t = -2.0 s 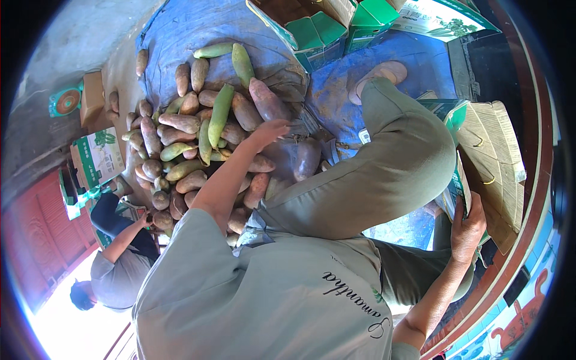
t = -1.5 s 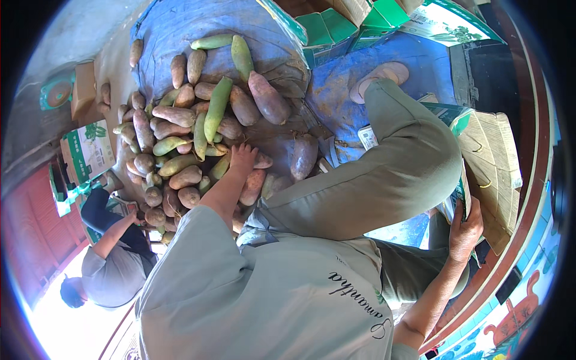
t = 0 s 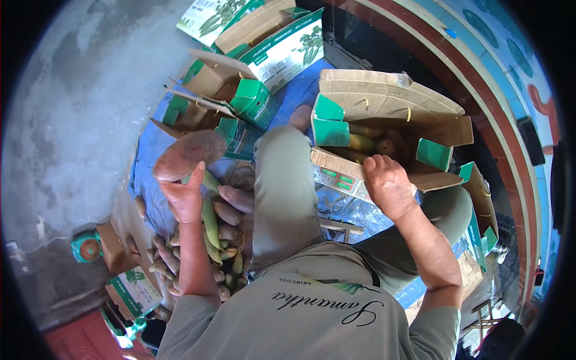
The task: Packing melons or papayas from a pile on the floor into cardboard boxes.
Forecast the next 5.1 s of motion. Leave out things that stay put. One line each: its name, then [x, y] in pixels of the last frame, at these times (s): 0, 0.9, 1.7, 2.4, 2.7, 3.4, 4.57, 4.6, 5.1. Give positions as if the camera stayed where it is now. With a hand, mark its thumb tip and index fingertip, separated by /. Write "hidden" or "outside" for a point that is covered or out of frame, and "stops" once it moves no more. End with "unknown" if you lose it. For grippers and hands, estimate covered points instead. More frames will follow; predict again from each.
reddish-brown oblong melon: [189, 155] [374, 123] stops
left hand: [208, 165]/[178, 153] [359, 124]/[366, 93] [229, 195]/[228, 195] [239, 220]/[238, 220] [241, 225]/[240, 226] [243, 239]/[238, 238] [229, 272]/[223, 268] [229, 272]/[222, 268] [215, 265]/[208, 259]
right hand: [374, 175]/[374, 170] [366, 176]/[366, 171] [378, 152]/[388, 147] [384, 146]/[390, 144] [382, 146]/[389, 145] [418, 134]/[419, 132] [461, 131]/[461, 126] [461, 130]/[461, 126] [463, 126]/[463, 122]

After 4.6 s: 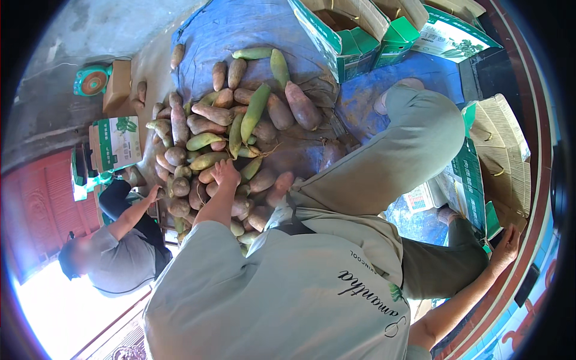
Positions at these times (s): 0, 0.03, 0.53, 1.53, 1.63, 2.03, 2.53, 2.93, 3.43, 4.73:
yellow-green tapered melon: [203, 140] [203, 140] [203, 140] [197, 142] [196, 138] [215, 143] [280, 65] [448, 59] [504, 183] hidden
left hand: [236, 170]/[231, 162] [235, 170]/[230, 162] [225, 155]/[221, 144] [217, 141]/[218, 137] [216, 136]/[216, 132] [207, 126]/[202, 127] [238, 54]/[232, 62] outside [500, 137]/[497, 135] [262, 154]/[259, 148]
right hand: [513, 228]/[514, 225] [513, 228]/[514, 224] [515, 226]/[516, 223] [515, 222]/[516, 220] [514, 222]/[516, 219] [510, 219]/[511, 218] [508, 222]/[508, 223] [505, 228]/[506, 229] [503, 228]/[503, 229] [502, 210]/[502, 210]

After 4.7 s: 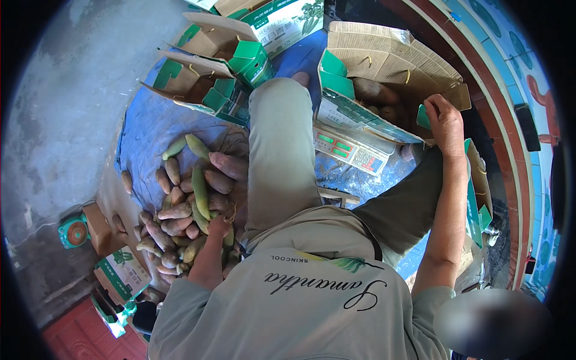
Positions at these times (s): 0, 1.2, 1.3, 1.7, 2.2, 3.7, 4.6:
long green melon: [200, 191] [200, 191] [200, 191] [200, 191] [205, 190] [206, 186] [185, 121]
left hand: [230, 222]/[226, 218] [270, 220]/[265, 212] [269, 222]/[263, 213] [233, 217]/[224, 215] [226, 217]/[223, 218] [224, 208]/[224, 211] [144, 128]/[152, 129]
right hand: [429, 103]/[431, 103] [438, 106]/[439, 106] [438, 106]/[438, 106] [440, 106]/[440, 107] [439, 109]/[440, 110] [436, 112]/[437, 112] [437, 115]/[438, 114]

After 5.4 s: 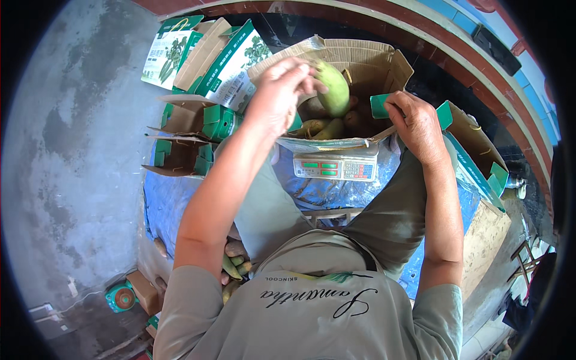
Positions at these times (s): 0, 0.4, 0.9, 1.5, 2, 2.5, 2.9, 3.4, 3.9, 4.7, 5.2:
long green melon: [331, 88] [333, 98] [336, 110] stops
green and white cardboard box: [337, 106] [337, 106] [337, 106] [337, 106] [337, 106] [337, 106] [337, 106] [337, 106] [337, 106] [325, 93] [326, 95]
left hand: [305, 67]/[312, 70] [306, 96]/[308, 95] [237, 94]/[238, 87] [230, 93]/[232, 86] [232, 94]/[233, 85] [230, 94]/[232, 87] [237, 93]/[237, 85] [242, 84]/[242, 75] [249, 86]/[251, 79] [284, 132]/[281, 122] [282, 123]/[274, 120]
right hand: [392, 108]/[395, 105] [388, 108]/[390, 104] [343, 179]/[338, 168] [222, 323]/[237, 308] [260, 339]/[258, 330] [221, 337]/[207, 322] [253, 350]/[231, 340] [280, 346]/[252, 359] [420, 222]/[420, 223] [359, 52]/[357, 40] [356, 65]/[355, 62]

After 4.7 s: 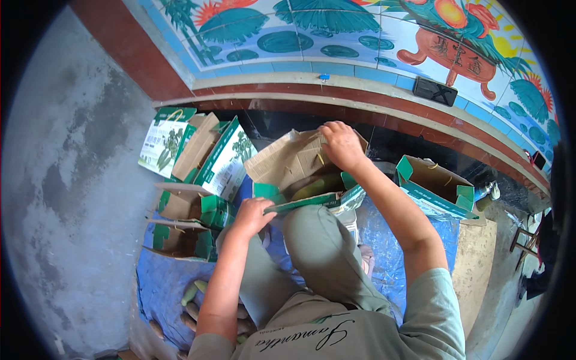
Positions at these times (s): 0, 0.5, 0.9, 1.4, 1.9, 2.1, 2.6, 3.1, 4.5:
long green melon: [315, 188] [317, 188] [349, 193] [436, 259] [453, 305] [450, 300] hidden hidden hidden
green and white cardboard box: [306, 178] [306, 180] [340, 183] [431, 255] [444, 300] [432, 293] stops
green and white cardboard box: [435, 187] [435, 187] [435, 187] [435, 187] [435, 187] [435, 187] [431, 190] [393, 191] [314, 202]
left hand: [278, 215]/[274, 207] [275, 208]/[268, 206] [310, 206]/[304, 203] [407, 268]/[407, 267] [411, 229]/[413, 225] [345, 173]/[347, 169] [285, 179]/[286, 175] [275, 186]/[276, 182] [266, 187]/[264, 183]
right hand: [328, 140]/[326, 131] [327, 151]/[326, 148] [388, 168]/[393, 167] [474, 254]/[478, 256] [483, 280]/[483, 282] [468, 229]/[473, 221] [445, 207]/[447, 205] [430, 179]/[433, 177] [339, 201]/[335, 200]

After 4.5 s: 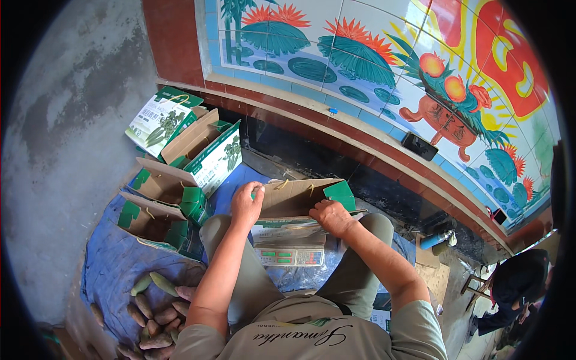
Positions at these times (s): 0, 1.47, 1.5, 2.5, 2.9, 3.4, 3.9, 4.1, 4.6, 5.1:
left hand: [263, 189]/[260, 186] [308, 242]/[305, 230] [310, 244]/[308, 231] [300, 206]/[296, 201] [295, 214]/[286, 202] [271, 227]/[273, 225] [277, 227]/[275, 227] [287, 223]/[286, 218] [210, 317]/[204, 313] [221, 323]/[213, 318]
right hand: [322, 218]/[319, 216] [336, 210]/[359, 191] [336, 210]/[360, 190] [324, 184]/[313, 176] [316, 168]/[303, 165] [315, 187]/[308, 172] [308, 230]/[306, 225] [308, 226]/[307, 227] [313, 226]/[312, 225] [317, 227]/[316, 224]

